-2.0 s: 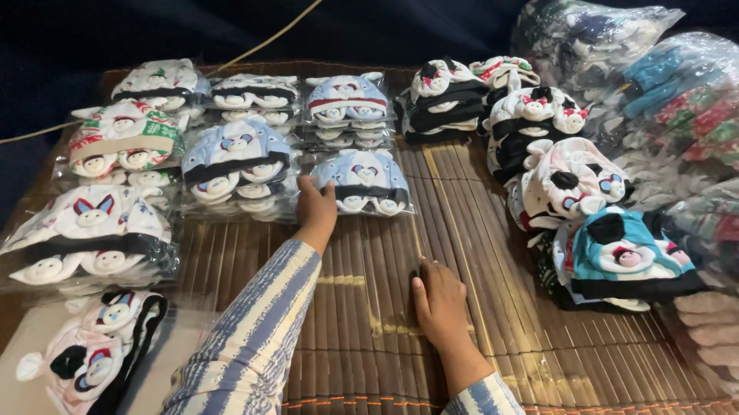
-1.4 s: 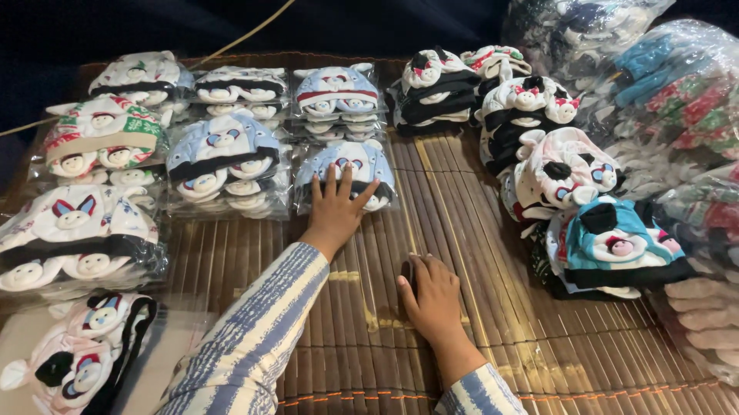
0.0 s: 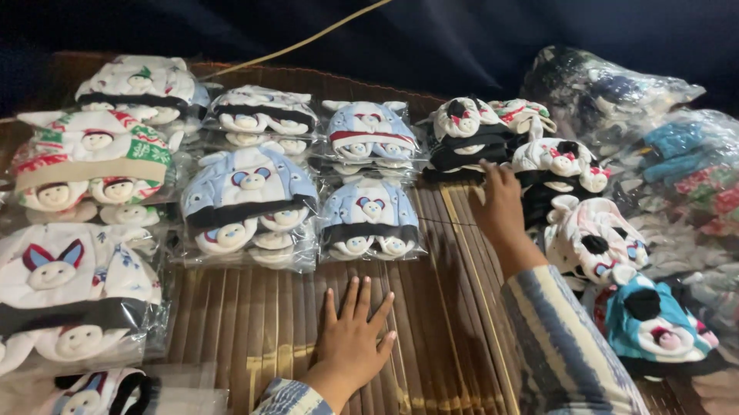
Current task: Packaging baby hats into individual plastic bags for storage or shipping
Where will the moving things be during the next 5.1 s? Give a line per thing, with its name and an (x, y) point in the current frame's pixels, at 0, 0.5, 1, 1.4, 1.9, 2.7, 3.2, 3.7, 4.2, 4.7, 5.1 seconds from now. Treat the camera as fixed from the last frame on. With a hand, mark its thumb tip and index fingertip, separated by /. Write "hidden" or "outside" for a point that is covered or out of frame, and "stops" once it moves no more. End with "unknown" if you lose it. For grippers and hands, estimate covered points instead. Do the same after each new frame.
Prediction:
white bunny-ear hat with black brim: (471, 123) (480, 118) (491, 101) (512, 99) (528, 105) (411, 339) (410, 385) (394, 368) (396, 372) (399, 367) (403, 365)
white baby bootie with red bow: hidden hidden hidden hidden hidden (391, 353) outside (371, 390) (370, 396) (297, 353) (295, 357)
white baby bootie with red bow: hidden hidden hidden hidden hidden (423, 327) (424, 360) (413, 349) (418, 351) (495, 330) (473, 340)
left hand: (392, 333)/(389, 292) (396, 332)/(395, 292) (399, 333)/(398, 293) (400, 334)/(399, 292) (401, 333)/(401, 295) (357, 318)/(359, 293) outside/(391, 390) outside/(381, 401) outside/(370, 394) (302, 386)/(324, 356) (369, 412)/(395, 376)
right hand: (473, 191)/(483, 163) (491, 148)/(478, 118) (505, 106)/(511, 108) (528, 99)/(528, 89) (552, 104)/(562, 104) (385, 381)/(395, 357) outside (401, 411)/(395, 378) outside/(411, 383) (501, 359)/(506, 346) (471, 384)/(464, 354)

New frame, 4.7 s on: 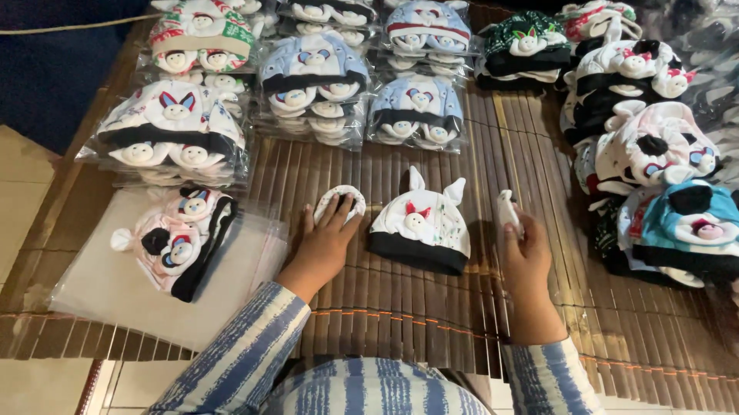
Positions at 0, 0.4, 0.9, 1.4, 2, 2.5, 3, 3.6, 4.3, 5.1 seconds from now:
white bunny-ear hat with black brim: (420, 228) (424, 227) (427, 216) (439, 217) (446, 216) (438, 225) (440, 225) (440, 221) (453, 225) (445, 218)
white baby bootie with red bow: (339, 206) (338, 208) (338, 208) (338, 208) (338, 208) (338, 208) (333, 209) (398, 198) (435, 238) (426, 252)
white baby bootie with red bow: (508, 216) (488, 228) (457, 227) hidden hidden (455, 263) (469, 264) stops
left hand: (342, 234)/(360, 214) (393, 260)/(416, 231) (418, 216)/(429, 203) (442, 217)/(447, 214) (438, 232)/(448, 225) (415, 255)/(432, 237) (427, 254)/(433, 239) (417, 262)/(424, 246) (412, 246)/(415, 231) (415, 239)/(415, 236)
right hand: (508, 224)/(514, 216) (481, 252)/(477, 224) (459, 255)/(452, 228) (422, 266)/(417, 248) (452, 265)/(459, 245) (466, 263)/(455, 242) (318, 237)/(330, 193) (416, 198)/(409, 181) (426, 270)/(423, 243) (409, 269)/(411, 249)

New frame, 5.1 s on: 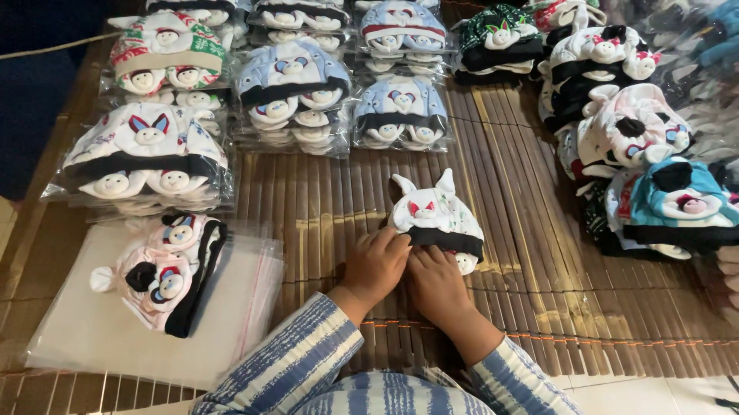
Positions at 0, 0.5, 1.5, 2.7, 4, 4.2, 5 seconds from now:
white bunny-ear hat with black brim: (436, 219) (433, 221) (436, 228) (411, 230) (426, 234) stops
white baby bootie with red bow: (422, 255) (417, 263) (416, 266) (406, 272) stops
white baby bootie with red bow: (464, 262) (454, 266) (446, 269) (440, 272) (450, 269) stops
clear plastic bag: hidden hidden hidden hidden (257, 304) (312, 284) (324, 248)
left hand: (410, 244)/(409, 240) (398, 256)/(408, 236) (404, 242)/(409, 233) (359, 251)/(350, 214) (234, 294)/(212, 273) (237, 296)/(211, 270) (337, 275)/(335, 261)
right hand: (406, 274)/(405, 253) (465, 263)/(461, 249) (470, 253)/(476, 244) (440, 225)/(436, 204) (312, 236)/(291, 248) (383, 207)/(366, 216) (454, 237)/(458, 229)

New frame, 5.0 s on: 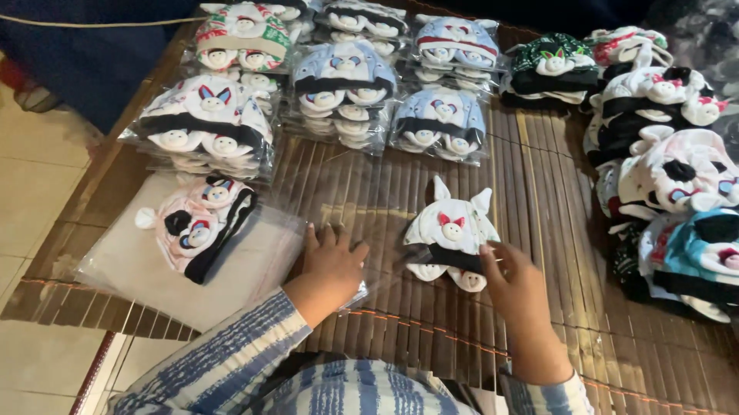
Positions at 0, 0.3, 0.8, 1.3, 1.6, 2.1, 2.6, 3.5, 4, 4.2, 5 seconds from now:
white bunny-ear hat with black brim: (451, 235) (453, 237) (461, 247) (464, 242) (466, 239) (467, 230) (474, 233) (475, 235) (477, 236) stops
white baby bootie with red bow: (425, 270) (425, 270) (425, 270) (438, 282) (445, 280) hidden hidden hidden hidden hidden hidden
white baby bootie with red bow: (469, 279) (469, 279) (479, 292) (479, 292) (476, 287) hidden hidden hidden hidden hidden hidden
clear plastic bag: (352, 236) (357, 225) (344, 228) (344, 228) (344, 228) (344, 228) (343, 225) (338, 223) (340, 227) (339, 227) (347, 220)
left hand: (359, 266)/(360, 253) (403, 233)/(380, 211) (404, 250)/(402, 226) (441, 243)/(420, 232) (447, 244)/(431, 218) (463, 228)/(459, 227) (379, 283)/(383, 251) (334, 295)/(338, 280) (334, 301)/(351, 296) (328, 302)/(343, 305) (349, 263)/(365, 239)
right hand: (481, 251)/(486, 245) (479, 249)/(510, 256) (490, 263)/(504, 256) (469, 257)/(497, 254) (473, 259)/(495, 241) (448, 258)/(472, 222) (485, 249)/(488, 230) (487, 250)/(494, 231) (489, 250)/(496, 232) stops

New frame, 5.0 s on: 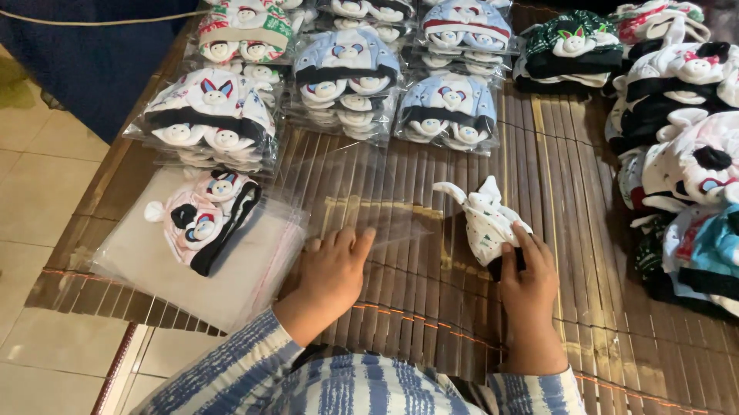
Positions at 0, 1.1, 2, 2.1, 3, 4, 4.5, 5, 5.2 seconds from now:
white bunny-ear hat with black brim: (492, 229) (440, 281) (411, 268) (418, 263) (415, 226) (392, 225) (387, 201) (382, 197) (379, 196)
clear plastic bag: (353, 212) (370, 209) (380, 208) (383, 209) (405, 218) (396, 221) (395, 214) stops
left hand: (356, 256)/(371, 231) (376, 258)/(389, 212) (397, 250)/(394, 233) (405, 252)/(410, 236) (458, 291)/(472, 278) (435, 290)/(443, 274) (433, 289)/(442, 273) (433, 291)/(442, 271) (418, 302)/(443, 279)
right hand: (503, 244)/(514, 225) (470, 294)/(467, 268) (429, 296)/(434, 271) (430, 291)/(455, 263) (444, 271)/(457, 243) (409, 276)/(400, 248) (384, 245)/(383, 216) (396, 259)/(390, 228) (449, 320)/(452, 322)

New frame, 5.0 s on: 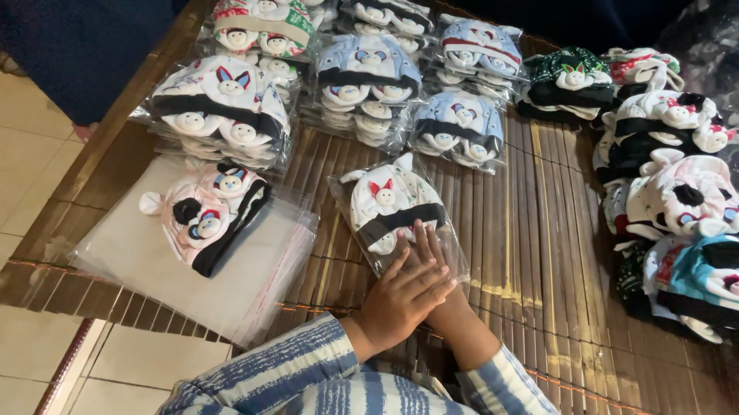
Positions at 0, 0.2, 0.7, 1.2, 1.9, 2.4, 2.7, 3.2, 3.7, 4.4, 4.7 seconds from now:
white bunny-ear hat with black brim: (393, 204) (390, 203) (393, 202) (410, 214) (411, 213) (408, 210) (405, 213) (408, 211) (406, 214) stops
white baby bootie with red bow: hidden (416, 232) (417, 231) (425, 256) (421, 258) (423, 255) (424, 255) (417, 254) (422, 256) stops
clear plastic bag: (400, 221) (397, 221) (399, 227) (408, 246) (405, 248) (404, 244) (401, 246) (403, 245) (403, 247) stops
left hand: (441, 300)/(452, 281) (423, 310)/(451, 289) (349, 228)/(335, 205) (356, 219)/(353, 200) (410, 213)/(409, 180) (410, 210)/(408, 179) (407, 201)/(389, 163) (414, 222)/(403, 184) (410, 222)/(401, 185) (355, 254)/(347, 254) (354, 261)/(354, 261)
right hand: (398, 266)/(396, 235) (447, 329)/(450, 330) (449, 232)/(452, 232) (472, 267)/(476, 265) (416, 213)/(415, 185) (416, 213)/(414, 184) (421, 204)/(431, 177) (418, 234)/(425, 202) (420, 234)/(424, 204) (461, 269)/(464, 268) (462, 272)/(462, 271)

